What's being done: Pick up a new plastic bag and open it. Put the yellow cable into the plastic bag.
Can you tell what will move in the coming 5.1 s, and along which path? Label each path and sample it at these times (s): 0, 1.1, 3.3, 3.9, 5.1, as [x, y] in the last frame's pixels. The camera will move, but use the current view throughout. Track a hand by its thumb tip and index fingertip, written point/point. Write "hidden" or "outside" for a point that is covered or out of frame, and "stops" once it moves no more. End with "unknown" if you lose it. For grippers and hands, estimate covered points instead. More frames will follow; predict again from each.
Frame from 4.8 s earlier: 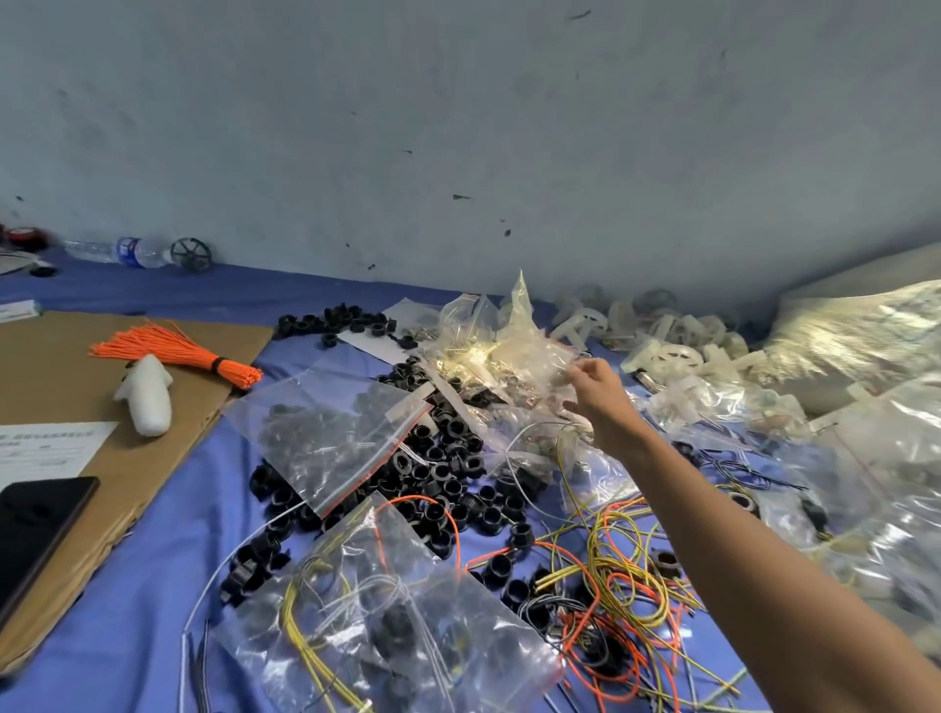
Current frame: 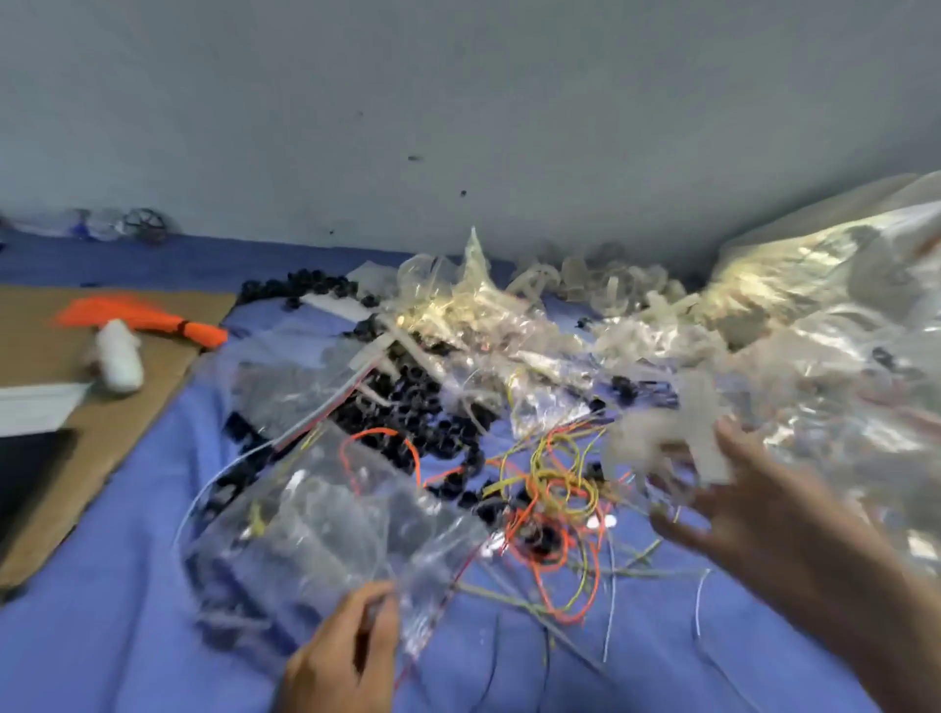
clear zip bag filled with cables and parts: hidden [299, 562] [307, 489] [410, 498] [482, 608]
white plastic part: hidden [470, 589] [292, 504] [423, 533] [478, 618]

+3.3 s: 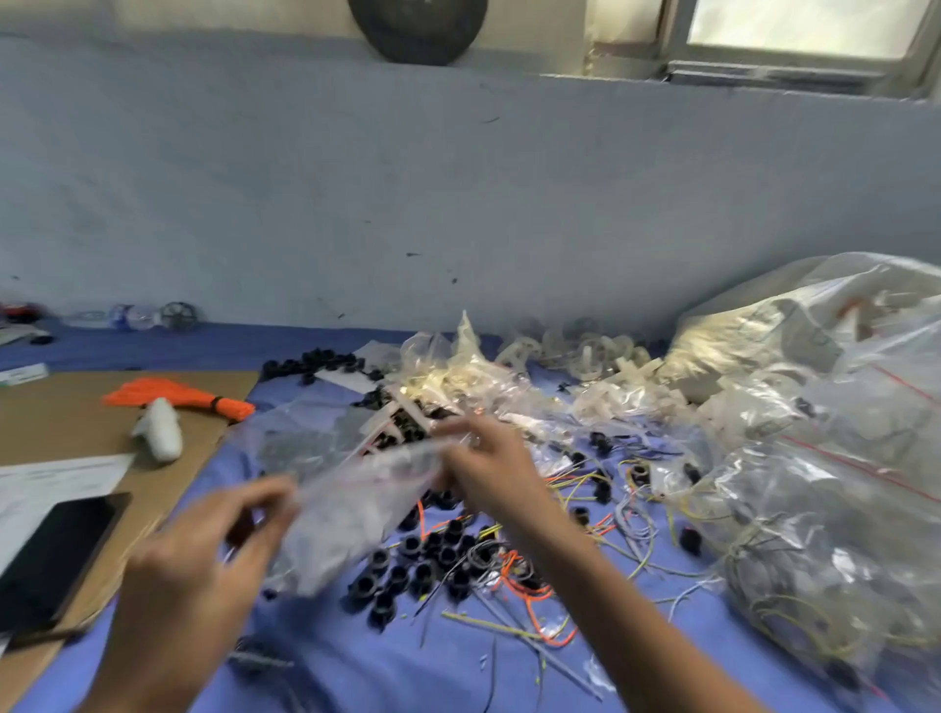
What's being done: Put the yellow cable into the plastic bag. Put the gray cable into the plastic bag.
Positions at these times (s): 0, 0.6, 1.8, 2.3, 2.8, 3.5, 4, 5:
clear zip bag filled with cables and parts: [346, 515] [429, 502] [482, 589] [482, 591] [482, 589] [481, 591] [482, 592] [482, 599]
white plastic part: [335, 526] [435, 531] [475, 600] stops
left hand: [294, 502]/[290, 494] [345, 445]/[345, 428] [417, 478]/[417, 484] [421, 489]/[421, 485] [435, 487]/[435, 485] [446, 490]/[443, 486] [447, 489]/[444, 485] [462, 489]/[459, 482]
right hand: [450, 456]/[427, 439] [528, 381]/[487, 354] [414, 482]/[424, 474] [422, 486]/[427, 480] [437, 487]/[441, 481] [452, 491]/[453, 485] [459, 487]/[461, 483] [477, 492]/[479, 488]

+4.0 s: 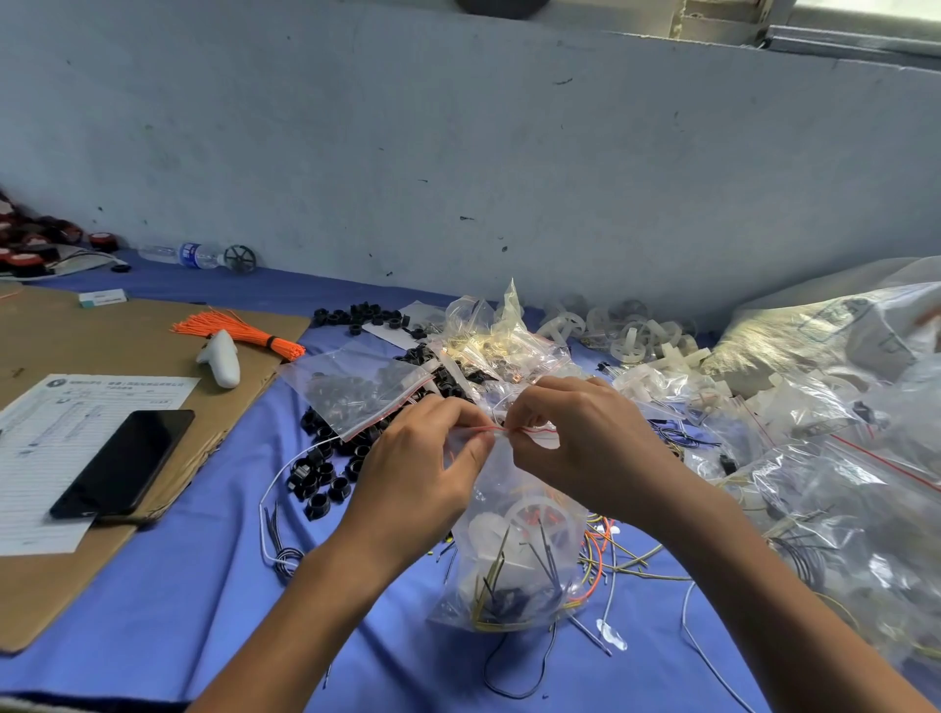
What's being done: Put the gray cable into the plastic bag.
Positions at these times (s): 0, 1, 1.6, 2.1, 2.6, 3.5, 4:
clear zip bag filled with cables and parts: [515, 534] [513, 540] [517, 540] [522, 531] [528, 524] outside [896, 345]
white plastic part: [518, 537] [516, 537] [522, 538] [525, 539] [525, 539] outside hidden
left hand: [493, 434]/[490, 430] [507, 436]/[504, 429] [521, 429]/[517, 424] [530, 432]/[524, 426] [514, 429]/[514, 427] [477, 437]/[471, 390] [362, 425]/[362, 410]
right hand: [505, 433]/[506, 430] [521, 441]/[523, 437] [535, 435]/[535, 436] [561, 439]/[563, 436] [657, 444]/[661, 441] outside [744, 473]/[782, 467]

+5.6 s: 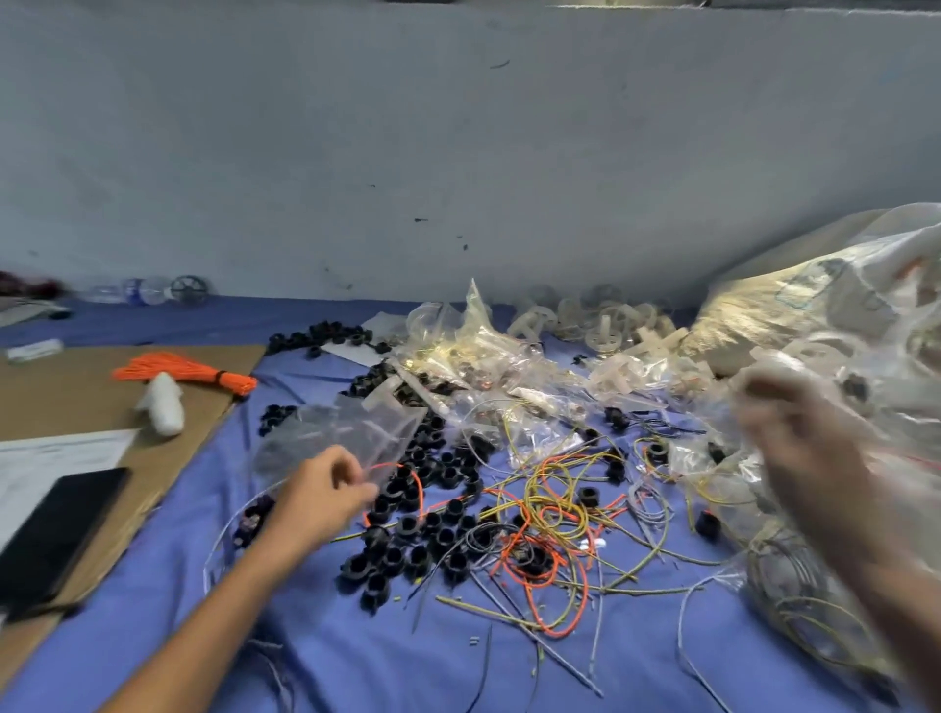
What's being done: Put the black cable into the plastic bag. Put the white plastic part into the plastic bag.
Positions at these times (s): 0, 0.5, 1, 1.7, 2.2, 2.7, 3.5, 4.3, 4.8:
clear zip bag with red strip: [338, 445] [401, 520] [392, 581] [395, 507] [404, 512] [404, 516] [392, 502] [337, 428] [359, 463]
black plastic ring: [588, 498] [588, 498] [588, 498] [588, 498] [612, 472] [601, 469] hidden hidden hidden
left hand: [373, 493]/[358, 492] [425, 603]/[449, 561] [440, 696]/outside [391, 599]/[412, 543] [403, 614]/[424, 566] [417, 620]/[427, 571] [417, 609]/[424, 557] [318, 461]/[329, 428] [326, 485]/[341, 455]
right hand: [699, 450]/[689, 433] [424, 591]/[425, 580] [282, 561]/[362, 455] [603, 490]/[577, 464] [615, 479]/[611, 472] [610, 461]/[597, 469] [422, 628]/[417, 560] [495, 634]/[480, 619] [487, 522]/[489, 521]

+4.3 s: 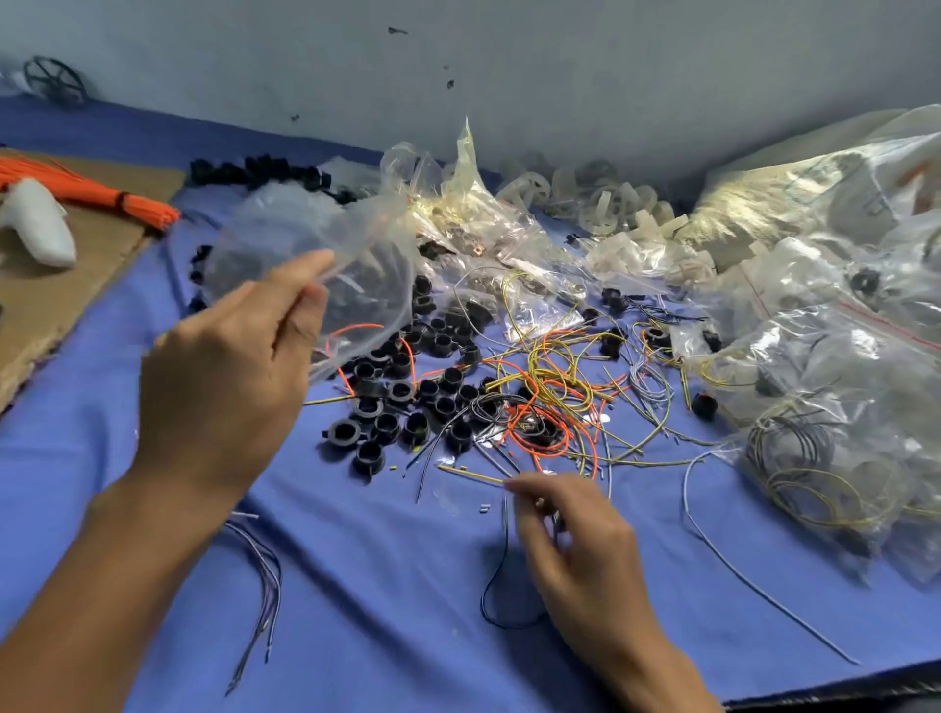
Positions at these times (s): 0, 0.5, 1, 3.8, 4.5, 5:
clear zip bag with red strip: [309, 272] [316, 324] [322, 323] [353, 336] [367, 346] [370, 333]
coiled black cable: [503, 415] [486, 415] [549, 325] [297, 343] [297, 329] [308, 320]
coiled yellow cable: [559, 379] [559, 379] [559, 379] [559, 379] [553, 364] [554, 352]
left hand: [312, 287]/[322, 246] [318, 325]/[334, 292] [334, 333]/[349, 302] [383, 373]/[397, 323] [381, 366]/[398, 321] [393, 369]/[414, 334]
right hand: [520, 501]/[505, 486] [498, 391]/[497, 391] [559, 340]/[575, 344] [371, 361]/[344, 378] [543, 394]/[554, 392] [580, 348]/[581, 360]

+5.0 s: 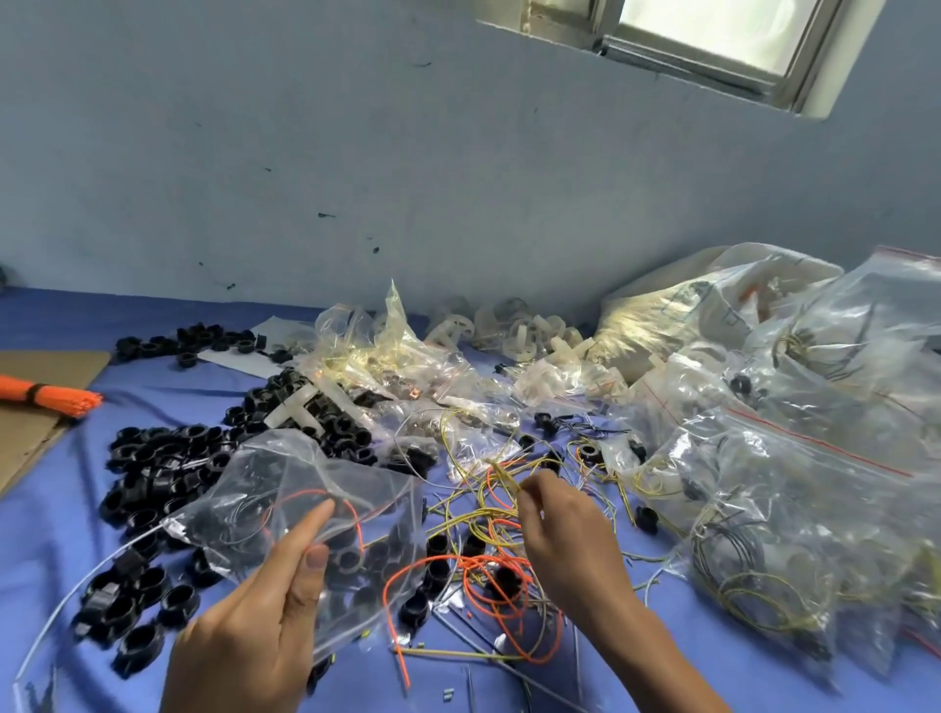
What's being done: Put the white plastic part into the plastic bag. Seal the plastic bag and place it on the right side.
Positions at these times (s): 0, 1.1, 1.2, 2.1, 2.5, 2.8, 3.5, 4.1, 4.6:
clear zip bag with red strip: [309, 522] [307, 529] [292, 530] [298, 606] [313, 645] stops
coiled yellow cable: [497, 492] [473, 469] [447, 501] [372, 612] [320, 564] [325, 587] [357, 571] [363, 592] [348, 598]
left hand: [334, 560]/[355, 512] [318, 557]/[338, 497] [320, 552]/[337, 497] [342, 535]/[350, 515] [259, 489]/[278, 494] [284, 497]/[303, 500] [277, 521]/[302, 505] [268, 552]/[281, 509] [285, 551]/[295, 509]
right hand: [520, 488]/[523, 499] [517, 491]/[482, 489] [508, 504]/[473, 505] [452, 573]/[436, 604] [470, 555]/[449, 599] [407, 593]/[386, 595] [482, 588]/[455, 587] [466, 611]/[428, 600] [384, 609]/[368, 594]

